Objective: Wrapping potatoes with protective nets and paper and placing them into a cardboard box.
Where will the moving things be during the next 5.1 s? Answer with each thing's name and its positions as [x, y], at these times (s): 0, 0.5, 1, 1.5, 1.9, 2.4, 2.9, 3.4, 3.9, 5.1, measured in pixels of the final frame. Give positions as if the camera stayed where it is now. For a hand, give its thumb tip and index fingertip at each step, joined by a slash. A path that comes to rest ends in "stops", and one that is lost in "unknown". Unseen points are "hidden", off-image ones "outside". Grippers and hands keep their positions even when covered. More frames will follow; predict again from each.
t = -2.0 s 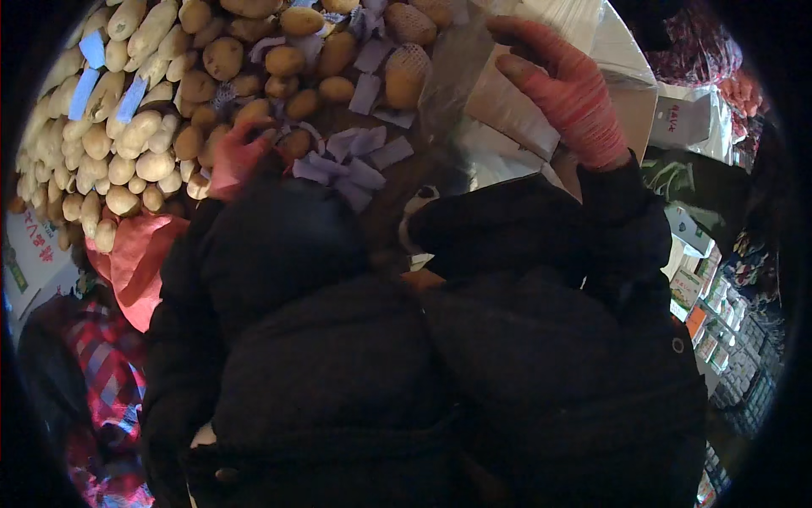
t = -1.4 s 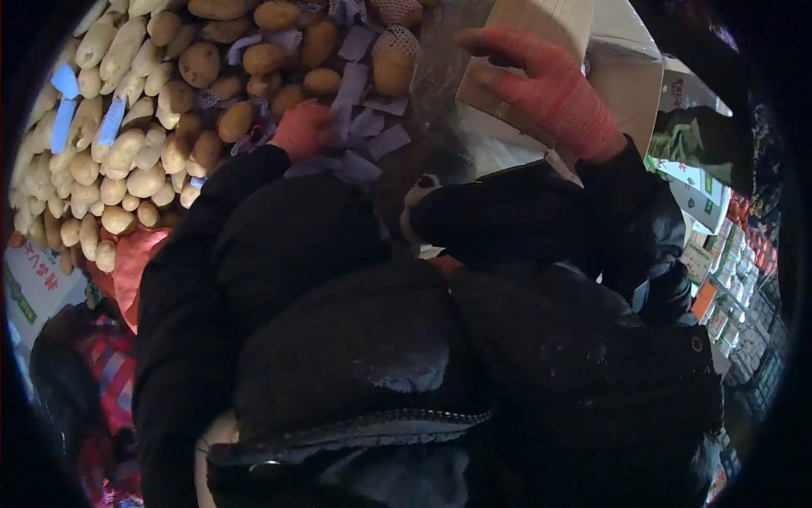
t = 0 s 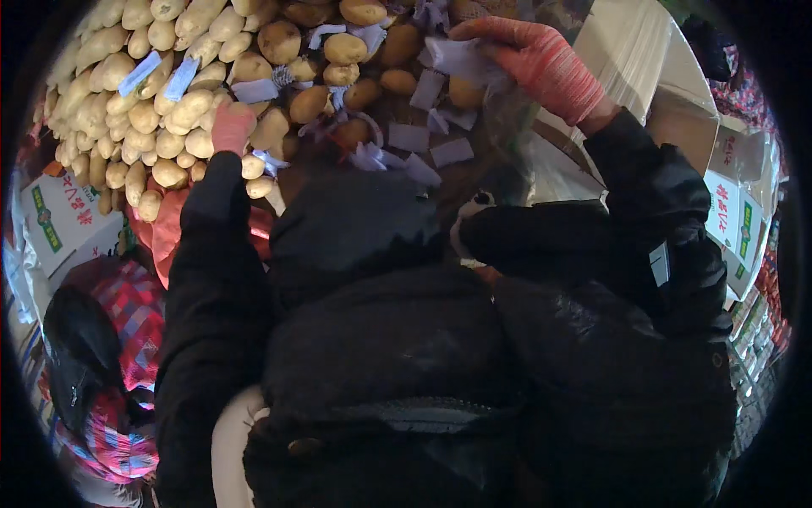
white foam net sleeve: [457, 57] [400, 5] [560, 22] [633, 151] hidden hidden hidden hidden hidden hidden
yellow potato: [226, 104] [442, 3] [583, 28] hidden hidden hidden hidden hidden hidden hidden
white foam net sleeve: [255, 90] [255, 90] [255, 90] [276, 83] [337, 54] [399, 129] [377, 132] [367, 120] [387, 95] [400, 52]
yellow potato: hidden hidden hidden hidden hidden [265, 127] [265, 127] [265, 127] [276, 118] [434, 51]
left hand: [257, 109]/[240, 92] outside [364, 76]/[363, 56] [263, 88]/[258, 75] [320, 75]/[314, 63] [375, 84]/[378, 75] [370, 102]/[384, 105] [346, 90]/[362, 83] [286, 125]/[269, 104] [379, 80]/[366, 61]
right hand: [481, 51]/[456, 31] outside [583, 42]/[582, 4] [681, 101]/[694, 73] [432, 35]/outside [419, 79]/[397, 58] [407, 109]/[389, 98] [380, 107]/[363, 88] [414, 94]/[386, 55] [426, 69]/outside

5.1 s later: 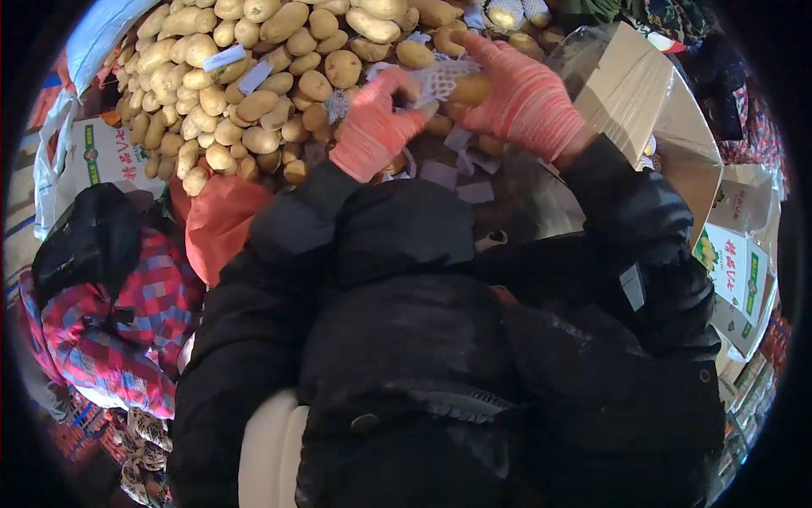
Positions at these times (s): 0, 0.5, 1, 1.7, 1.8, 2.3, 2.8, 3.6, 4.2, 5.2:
white foam net sleeve: [438, 83] [685, 146] hidden hidden hidden hidden hidden hidden hidden hidden
yellow potato: [462, 88] [680, 142] hidden hidden hidden hidden hidden hidden hidden hidden
white foam net sleeve: [337, 104] [339, 101] [348, 96] [397, 121] [396, 120] [412, 97] [403, 30] [625, 102] hidden hidden
yellow potato: hidden hidden [256, 102] [256, 102] [256, 102] [255, 103] [355, 70] [606, 88] hidden hidden
white foam net sleeve: [254, 77] [254, 77] [254, 77] [254, 77] [254, 77] [254, 77] [254, 77] [254, 77] [257, 84] [343, 126]
left hand: [422, 110]/[414, 93] [347, 120]/[343, 112] [343, 97]/[337, 82] [396, 114]/[401, 86] [391, 117]/[397, 93] [276, 103]/[269, 89] [351, 59]/[384, 53] [412, 154]/[417, 133] [281, 98]/[271, 90] [394, 106]/[424, 109]
right hand: [457, 105]/[459, 39] [690, 159]/[704, 146] [590, 76]/[594, 45] [421, 116]/[420, 100] [416, 111]/[412, 98] [437, 90]/[412, 67] [408, 93]/[398, 35] [620, 99]/[630, 66] [681, 165]/[694, 157] [416, 108]/[400, 91]

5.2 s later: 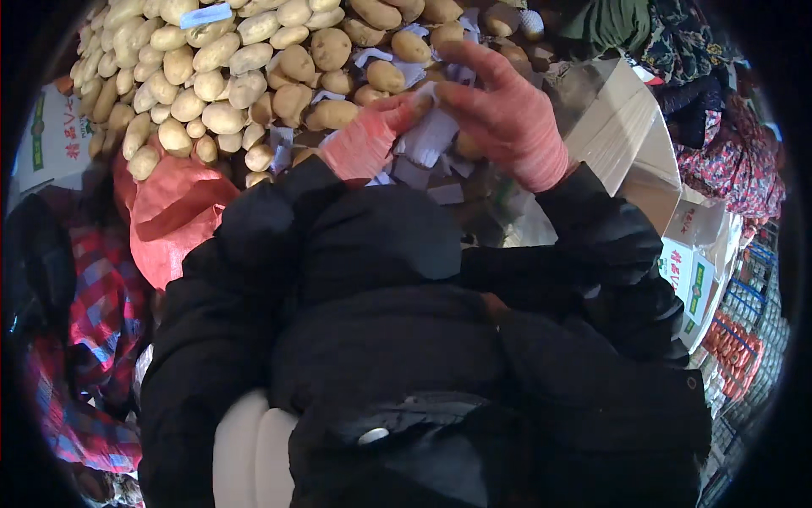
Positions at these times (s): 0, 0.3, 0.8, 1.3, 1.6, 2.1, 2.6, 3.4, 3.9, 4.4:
white foam net sleeve: [429, 127] [427, 145] [449, 83] [415, 70] [512, 104] hidden hidden hidden hidden hidden
yellow potato: [335, 114] [335, 114] [336, 106] [457, 76] [515, 94] hidden hidden hidden hidden hidden
white foam net sleeve: hidden hidden hidden hidden [346, 117] [334, 103] [424, 103] [411, 136] [444, 99] [448, 48]
yellow potato: hidden hidden hidden hidden hidden hidden hidden [265, 44] [293, 50] [567, 66]
left hand: [422, 103]/[444, 110] [424, 137]/[433, 126] [350, 102]/[345, 96] [418, 85]/[435, 84] [452, 165]/[461, 140] [332, 121]/[329, 110] [401, 112]/[399, 94] [404, 133]/[416, 123] [302, 73]/[292, 53] [412, 68]/[446, 73]
right hand: [450, 112]/[440, 90] [435, 139]/[431, 102] [467, 108]/[454, 72] [490, 72]/[457, 44] [519, 110]/[527, 59] [631, 153]/[651, 137] [443, 106]/[437, 77] [413, 149]/[396, 118] [456, 108]/[436, 90] [496, 81]/[484, 26]

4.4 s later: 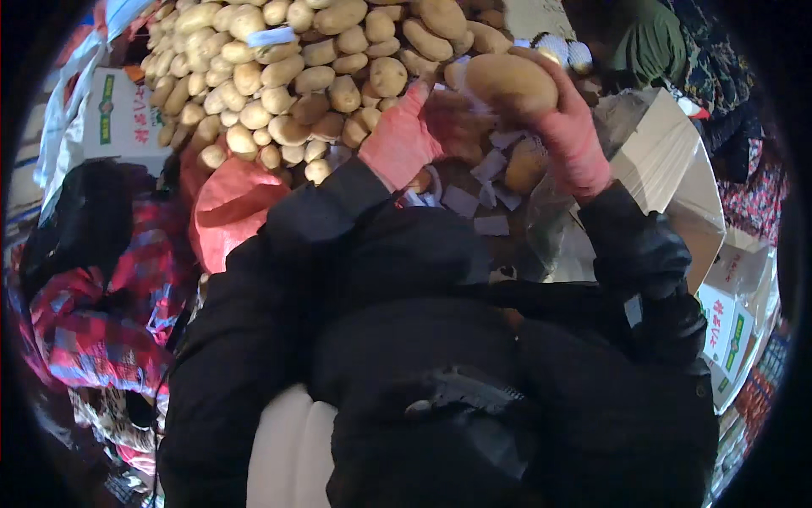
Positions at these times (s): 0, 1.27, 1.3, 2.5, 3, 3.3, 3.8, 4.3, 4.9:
white foam net sleeve: hidden hidden hidden [462, 188] [467, 90] [437, 89] [589, 123] [692, 236] hidden
yellow potato: hidden hidden hidden hidden [384, 141] [476, 83] [602, 126] hidden hidden
left hand: [442, 100]/[478, 106] [357, 160]/[343, 158] [358, 160]/[344, 157] [400, 177]/[398, 159] [383, 145]/[387, 141] [428, 116]/[455, 115] [390, 169]/[391, 159] [372, 193]/[363, 188] [434, 153]/[447, 149]
right hand: [512, 111]/[505, 60] [666, 213]/[671, 207] [670, 208]/[675, 200] [471, 174]/[451, 147] [470, 134]/[456, 102] [492, 98]/[469, 67] [599, 143]/[607, 101] [688, 224]/[692, 220] [457, 160]/[447, 143]

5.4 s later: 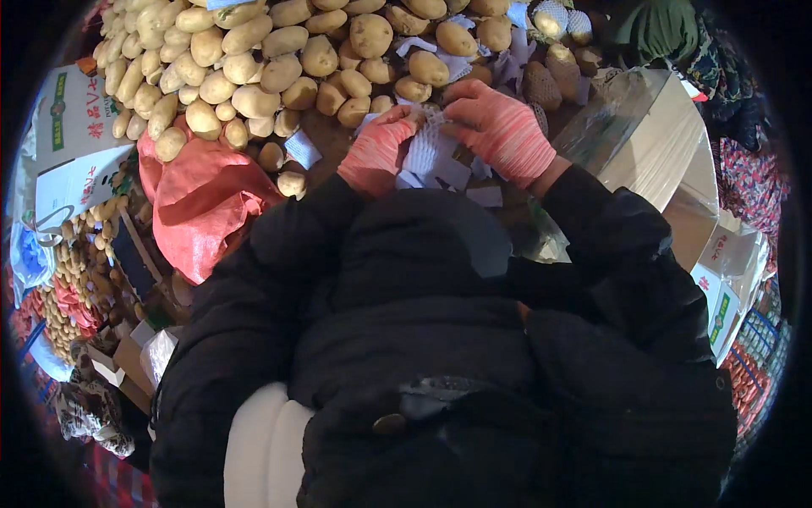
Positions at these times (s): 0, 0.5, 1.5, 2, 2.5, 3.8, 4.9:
white foam net sleeve: [429, 146] [432, 160] [453, 104] [665, 149] hidden hidden hidden
yellow potato: hidden hidden [477, 65] [657, 141] hidden hidden hidden
white foam net sleeve: [302, 149] [302, 149] [302, 149] [302, 149] [317, 140] [472, 105] [686, 247]
large yellow potato: hidden hidden hidden [263, 96] [263, 96] [255, 100] [707, 263]
left hand: [417, 119]/[431, 118] [378, 109]/[373, 96] [464, 120]/[480, 98] [375, 151]/[373, 137] [310, 149]/[307, 142] [264, 110]/[268, 85] [379, 246]/[408, 202]
right hand: [459, 128]/[451, 115] [439, 162]/[420, 122] [536, 65]/[473, 47] [661, 154]/[670, 125] [686, 223]/[699, 216] [516, 108]/[494, 90] [733, 232]/[689, 152]

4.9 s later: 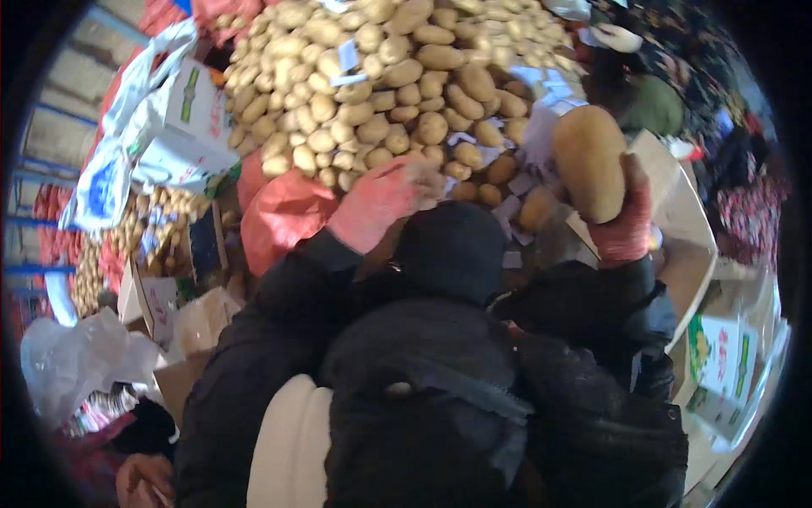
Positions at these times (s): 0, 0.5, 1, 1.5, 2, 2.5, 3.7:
white foam net sleeve: [540, 137] [684, 361] [703, 258] [692, 290] [682, 311] [666, 275] [696, 254]
large yellow potato: [590, 163] [679, 388] [699, 290] [681, 169] [689, 334] [679, 295] [695, 277]
left hand: [422, 200]/[439, 178] [321, 169]/[341, 138] unknown
right hand: [631, 160]/[596, 142] [676, 397]/[670, 358] [702, 298]/[687, 264] [679, 166]/[682, 143] [697, 355]/[693, 331] [693, 311]/[680, 287] [704, 297]/[675, 235]

